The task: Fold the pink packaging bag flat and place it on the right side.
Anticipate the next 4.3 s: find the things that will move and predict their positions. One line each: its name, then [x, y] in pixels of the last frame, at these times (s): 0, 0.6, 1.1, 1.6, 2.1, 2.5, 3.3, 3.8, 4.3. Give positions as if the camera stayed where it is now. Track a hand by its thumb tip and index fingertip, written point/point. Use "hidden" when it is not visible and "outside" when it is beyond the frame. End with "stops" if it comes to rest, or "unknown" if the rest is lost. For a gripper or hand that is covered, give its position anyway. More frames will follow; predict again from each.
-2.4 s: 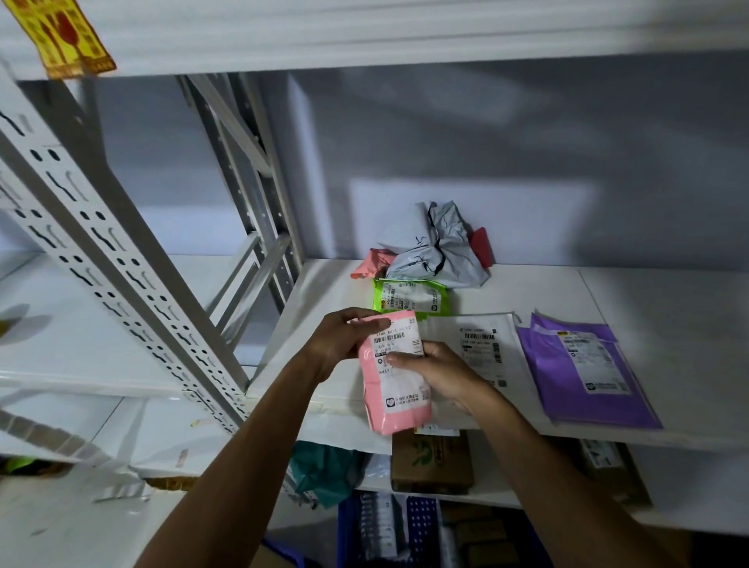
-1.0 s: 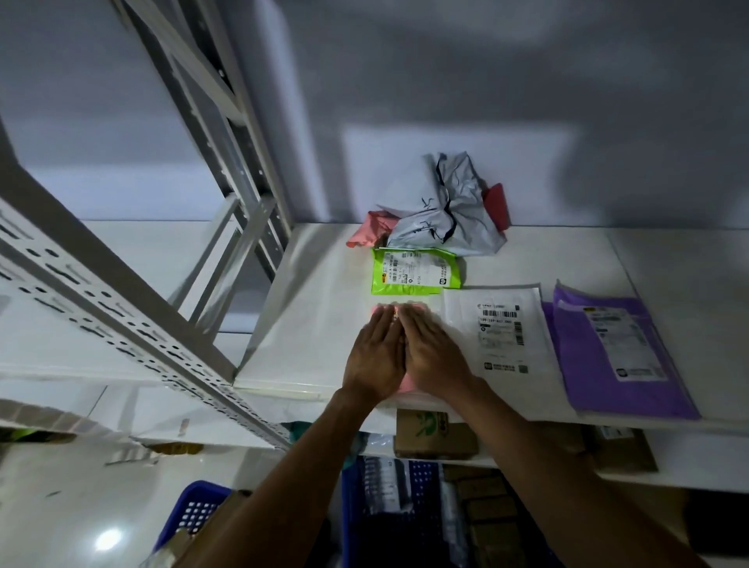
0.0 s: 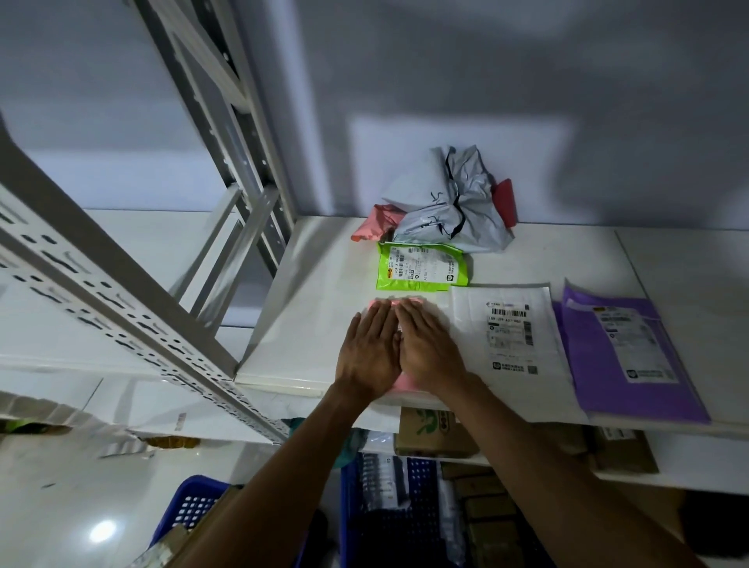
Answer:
pink mailer bag with label: [400, 345] [378, 341] [375, 341] [373, 337] [376, 337] [392, 351] [401, 372] [479, 335] [597, 341]
left hand: [398, 334]/[393, 308] [374, 330]/[375, 303] [370, 340]/[368, 310] [373, 367]/[365, 329] [376, 364]/[367, 330] [391, 388]/[384, 350] [372, 370]/[375, 374] [445, 334]/[449, 341] [559, 332]/[563, 354]
right hand: [401, 331]/[402, 308] [382, 335]/[388, 308] [378, 337]/[387, 309] [373, 335]/[385, 304] [374, 361]/[384, 325] [389, 380]/[394, 346] [412, 376]/[417, 333] [494, 351]/[500, 332] [620, 358]/[621, 332]

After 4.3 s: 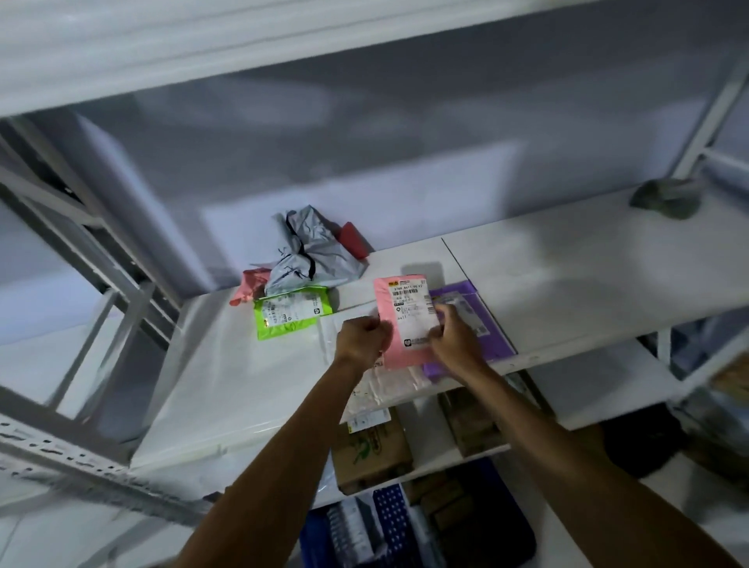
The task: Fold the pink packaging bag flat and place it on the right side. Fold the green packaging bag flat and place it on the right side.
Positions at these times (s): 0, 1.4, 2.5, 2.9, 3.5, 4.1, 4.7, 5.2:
pink mailer bag with label: [407, 321] [441, 326] [449, 321] stops
green mailer bag with label: [293, 312] [293, 312] [287, 309] [281, 312] [229, 341] [252, 374] [235, 389] [237, 395]
left hand: [388, 324]/[392, 339] [440, 339]/[437, 317] [249, 333]/[250, 327] [250, 332]/[245, 327] [213, 343]/[225, 368] [250, 390]/[252, 393] [249, 378]/[239, 368] [265, 399]/[261, 375]
right hand: [435, 328]/[432, 309] [443, 330]/[450, 319] [317, 311]/[306, 290] [304, 313]/[299, 300] [231, 353]/[226, 345] [267, 382]/[278, 366] [254, 422]/[244, 414] [244, 379]/[243, 364]

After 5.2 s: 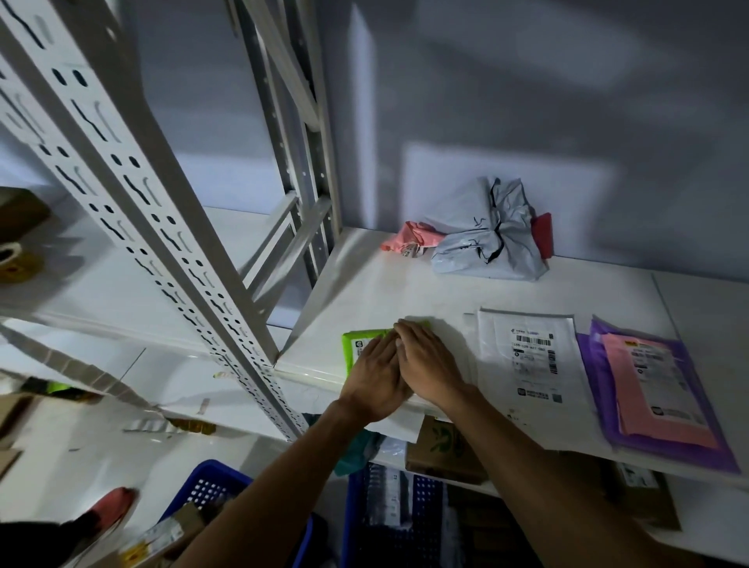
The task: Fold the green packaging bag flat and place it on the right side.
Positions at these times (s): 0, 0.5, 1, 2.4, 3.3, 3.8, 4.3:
green mailer bag with label: [380, 348] [384, 348] [389, 345] [386, 355] [410, 366] [420, 367] [419, 369]
left hand: [413, 369]/[412, 341] [411, 374]/[411, 335] [395, 358]/[385, 331] [377, 359]/[363, 332] [397, 392]/[389, 380] [415, 355]/[419, 330] [414, 359]/[412, 330]
right hand: [399, 339]/[398, 321] [390, 343]/[397, 319] [393, 344]/[398, 320] [398, 348]/[403, 329] [404, 343]/[416, 316] [425, 349]/[433, 330] [425, 350]/[433, 329]

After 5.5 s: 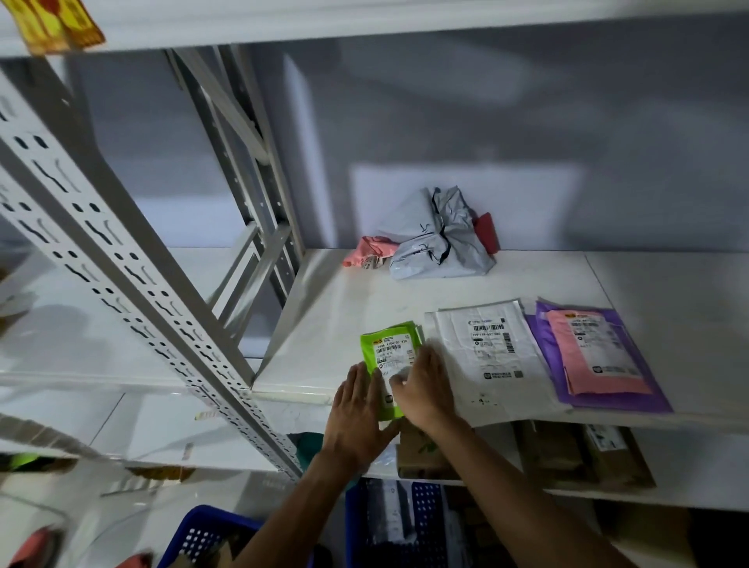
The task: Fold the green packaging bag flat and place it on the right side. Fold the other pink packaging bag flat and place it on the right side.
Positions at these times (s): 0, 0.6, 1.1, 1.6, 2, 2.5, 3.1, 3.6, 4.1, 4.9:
green mailer bag with label: [393, 365] [409, 358] [498, 349] [494, 361] [491, 361] [493, 365] [500, 369] stops
salmon-pink mailer bag with label: [370, 253] [370, 253] [370, 253] [370, 253] [370, 253] [370, 253] [370, 253] [370, 253] [370, 253] [365, 286]
left hand: [401, 415]/[375, 365] [393, 399]/[392, 354] [477, 396]/[490, 360] [510, 386]/[490, 353] [503, 392]/[493, 355] [504, 392]/[493, 354] [418, 326]/[400, 306] [364, 274]/[350, 264] [360, 280]/[364, 257] [374, 301]/[348, 257]
right hand: [394, 372]/[424, 341] [418, 352]/[420, 354] [518, 346]/[512, 338] [502, 346]/[501, 321] [495, 355]/[493, 335] [496, 353]/[494, 334] [446, 328]/[446, 309] [387, 283]/[387, 271] [367, 268]/[363, 259] [376, 280]/[369, 283]

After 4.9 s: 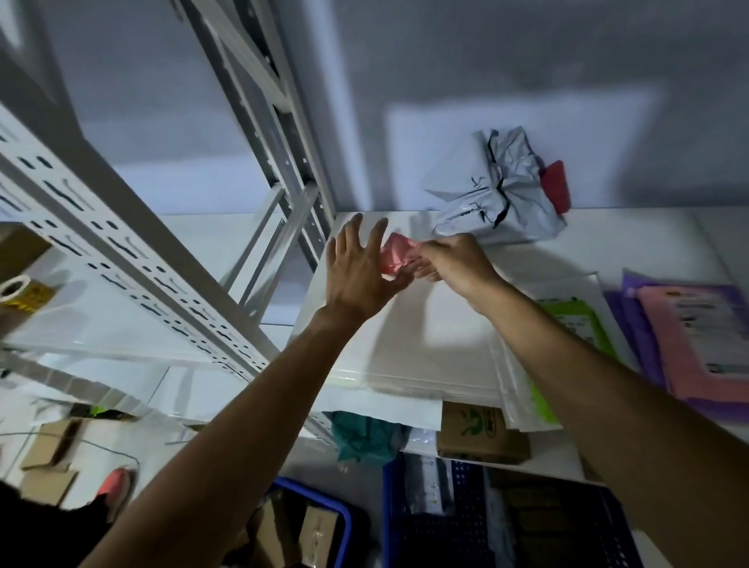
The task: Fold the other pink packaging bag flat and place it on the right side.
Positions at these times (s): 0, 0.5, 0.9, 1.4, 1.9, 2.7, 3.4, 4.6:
salmon-pink mailer bag with label: [401, 256] [421, 289] [422, 323] [429, 311] [425, 306] [413, 312] [422, 341] [426, 331]
left hand: [412, 274]/[380, 221] [407, 275]/[414, 282] [374, 305]/[400, 316] [362, 294]/[391, 307] [352, 279]/[376, 315] [385, 317]/[402, 329] [383, 334]/[369, 317] [450, 372]/[425, 330]
right hand: [414, 249]/[406, 253] [453, 264]/[450, 250] [458, 302]/[466, 319] [478, 286]/[485, 308] [478, 276]/[476, 297] [438, 346]/[430, 346] [455, 374]/[444, 387] [402, 330]/[399, 307]

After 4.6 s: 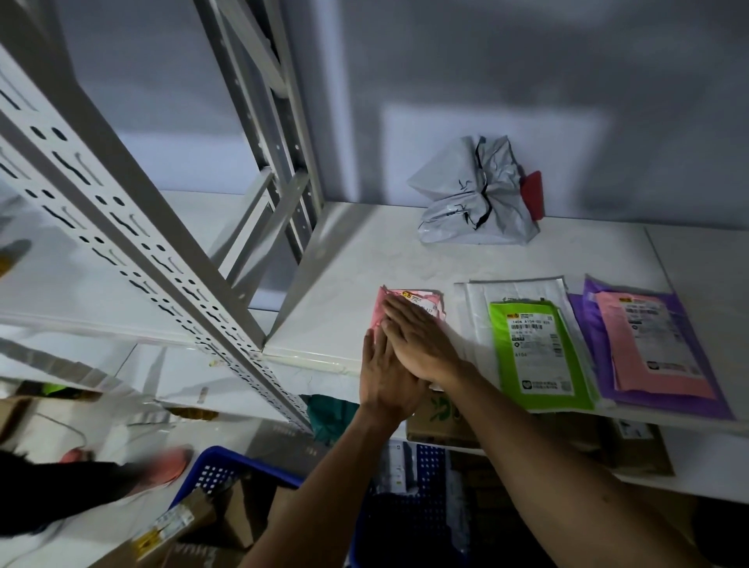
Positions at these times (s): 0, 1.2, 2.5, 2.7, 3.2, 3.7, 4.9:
salmon-pink mailer bag with label: [410, 322] [404, 330] [403, 337] [403, 336] [405, 337] [408, 342] [660, 341]
left hand: [430, 361]/[408, 320] [396, 328]/[392, 302] [387, 343]/[386, 340] [403, 329]/[398, 299] [398, 338]/[391, 313] [408, 382]/[398, 335] [629, 387]/[664, 339]
right hand: [387, 320]/[385, 298] [397, 322]/[399, 293] [409, 344]/[407, 318] [402, 325]/[402, 294] [405, 339]/[408, 315] [412, 338]/[415, 307] [702, 358]/[699, 323]

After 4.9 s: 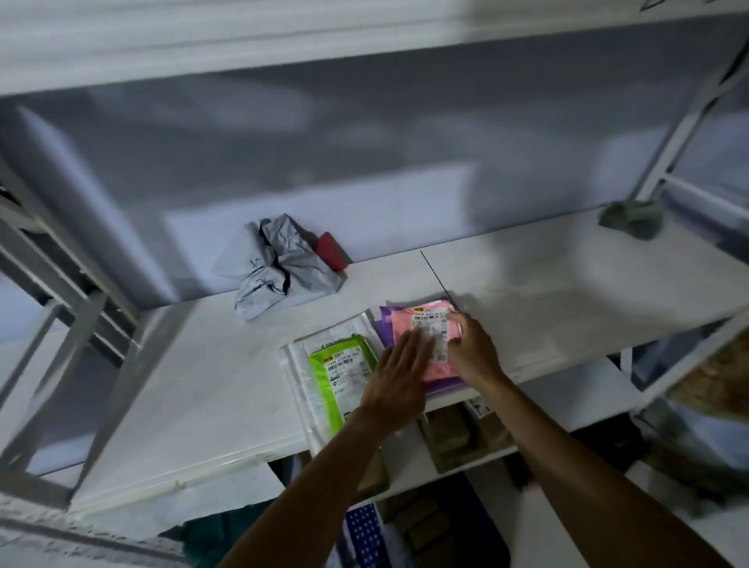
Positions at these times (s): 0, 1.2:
left hand: [421, 382]/[427, 335] [421, 359]/[410, 338]
right hand: [457, 339]/[449, 313] [425, 346]/[428, 327]

